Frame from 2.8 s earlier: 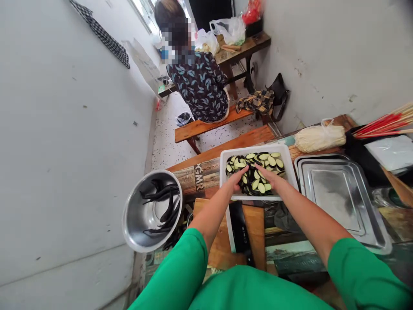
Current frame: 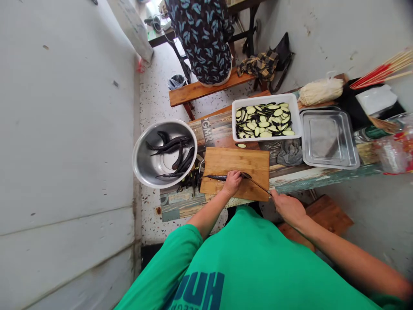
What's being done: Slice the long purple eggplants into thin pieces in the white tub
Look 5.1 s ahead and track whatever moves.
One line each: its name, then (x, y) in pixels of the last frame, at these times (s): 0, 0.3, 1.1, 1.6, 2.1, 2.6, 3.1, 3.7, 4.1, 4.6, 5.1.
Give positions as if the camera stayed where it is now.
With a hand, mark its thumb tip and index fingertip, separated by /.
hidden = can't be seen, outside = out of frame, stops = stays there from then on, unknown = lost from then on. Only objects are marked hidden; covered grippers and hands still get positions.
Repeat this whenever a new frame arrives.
black-handled cleaver: (261, 187) (263, 186) (260, 185) (252, 181) (240, 171) (255, 184) (244, 167) (254, 183) (238, 167) (240, 177) (243, 174)
left hand: (243, 178)/(246, 180) (244, 177)/(244, 180) (243, 178)/(242, 181) (242, 179)/(241, 181) (241, 179)/(242, 182) (238, 181)/(240, 183) (234, 179)/(235, 178) (234, 181)/(234, 183) (233, 181)/(234, 182) (233, 181)/(235, 182) (232, 180)/(234, 179)
right hand: (276, 201)/(272, 198) (273, 197)/(275, 196) (271, 196)/(274, 196) (262, 190)/(264, 190) (251, 180)/(255, 181) (268, 195)/(272, 195) (253, 179)/(257, 179) (271, 191)/(271, 190) (247, 178)/(252, 178) (250, 183)/(254, 182) (254, 182)/(259, 180)

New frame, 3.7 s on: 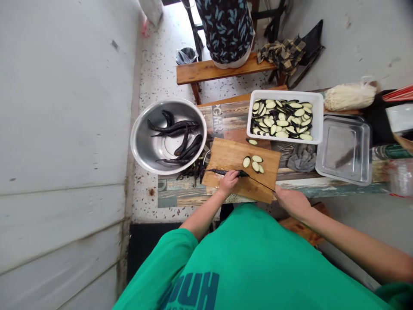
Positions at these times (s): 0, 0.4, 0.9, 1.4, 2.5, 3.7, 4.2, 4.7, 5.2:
black-handled cleaver: (262, 184) (247, 165) (247, 175) (251, 173) (251, 178) (233, 172) (243, 176) (240, 176) (239, 174)
left hand: (239, 178)/(239, 181) (239, 178)/(240, 180) (239, 178)/(240, 180) (237, 178)/(240, 176) (240, 178)/(241, 179) (236, 180)/(238, 180) (230, 176)/(231, 177) stops
right hand: (279, 196)/(279, 194) (255, 178)/(259, 178) (257, 184)/(261, 183) (262, 184)/(267, 182) (264, 189)/(269, 188) (244, 180)/(249, 180) (256, 186)/(260, 185) (252, 185)/(255, 185) (252, 185)/(256, 184)

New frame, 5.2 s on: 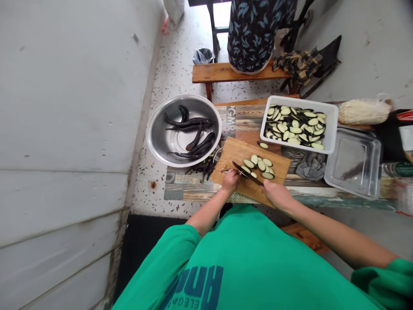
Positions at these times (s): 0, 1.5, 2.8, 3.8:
black-handled cleaver: (249, 175) (242, 175) (279, 173) (271, 178)
long purple eggplant: (231, 171) (228, 168) (203, 166) (199, 166)
left hand: (240, 175)/(241, 176) (233, 172)/(234, 174) (202, 169)/(201, 168) (274, 177)/(269, 162)
right hand: (261, 186)/(265, 186) (251, 184)/(254, 186) (289, 191)/(292, 188) (266, 187)/(268, 194)

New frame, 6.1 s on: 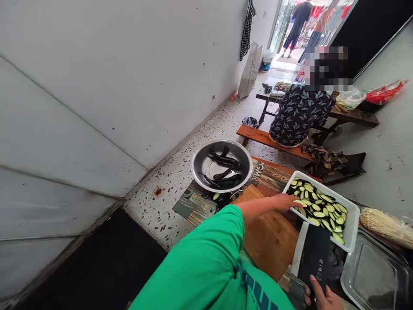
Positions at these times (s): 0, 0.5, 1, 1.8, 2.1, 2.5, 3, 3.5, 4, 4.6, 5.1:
black-handled cleaver: (312, 257) (305, 258) (298, 260) (299, 277) (293, 272) (287, 260) (276, 259) (271, 242) (273, 236) (272, 253) (272, 258)
short curved purple eggplant: hidden hidden (235, 171) (250, 213) (249, 208) (255, 224) (255, 226) (254, 224) (250, 227) (248, 231) (247, 231)
left hand: (288, 207)/(303, 206) (224, 170)/(222, 171) (232, 169)/(234, 175) (265, 225)/(262, 225) (246, 214)/(256, 212) (257, 227)/(258, 224) (258, 231)/(256, 226) (259, 230)/(256, 229) (255, 234)/(254, 236) (256, 237)/(254, 240) (256, 238)/(253, 241)

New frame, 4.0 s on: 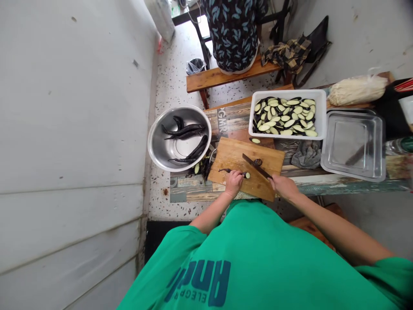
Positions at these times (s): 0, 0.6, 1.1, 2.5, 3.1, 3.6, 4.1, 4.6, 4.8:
black-handled cleaver: (258, 168) (261, 182) (262, 185) (245, 177) (256, 187) (245, 171) (257, 183) (260, 182) (261, 182)
short curved purple eggplant: (237, 173) (237, 177) (236, 178) (233, 181) (233, 181) (233, 180) (236, 179) stops
left hand: (243, 176)/(244, 178) (245, 178)/(246, 180) (245, 178)/(245, 182) (245, 183)/(247, 183) (241, 183)/(243, 185) (236, 184)/(237, 181) (240, 180)/(240, 182) stops
right hand: (268, 179)/(273, 181) (272, 195)/(275, 198) (275, 199)/(279, 201) (256, 187)/(261, 188) (269, 195)/(275, 197) (255, 179)/(261, 179) (272, 190)/(276, 191) stops

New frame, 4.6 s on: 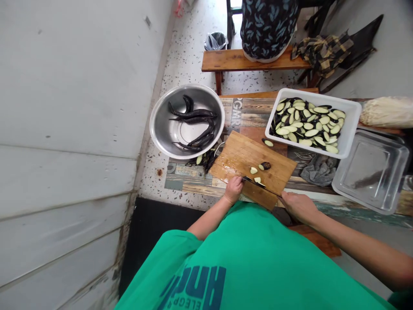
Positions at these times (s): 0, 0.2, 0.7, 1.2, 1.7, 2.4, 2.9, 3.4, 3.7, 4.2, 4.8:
black-handled cleaver: (265, 189) (265, 189) (257, 176) (268, 189) (268, 187) (262, 185) (261, 186) (259, 173) (265, 180) (261, 195) (270, 199)
short curved purple eggplant: (241, 179) (241, 179) (244, 180) (246, 179) (246, 178) (244, 180) (243, 176) (215, 171) hidden hidden hidden
left hand: (244, 182)/(243, 186) (244, 182)/(244, 186) (252, 182)/(251, 183) (248, 183)/(247, 186) (248, 185)/(250, 186) (247, 185)/(247, 186) (246, 184)/(247, 185) (220, 171)/(222, 169) (224, 162)/(222, 158) (260, 176)/(262, 173) (257, 176)/(257, 168)
right hand: (280, 199)/(284, 200) (277, 198)/(282, 200) (270, 188)/(274, 188) (285, 203)/(289, 205) (283, 197)/(287, 198) (276, 197)/(282, 199) (272, 196)/(277, 198) (275, 185)/(279, 186) (284, 192)/(287, 190) (283, 206)/(283, 205) (268, 213)/(267, 221)

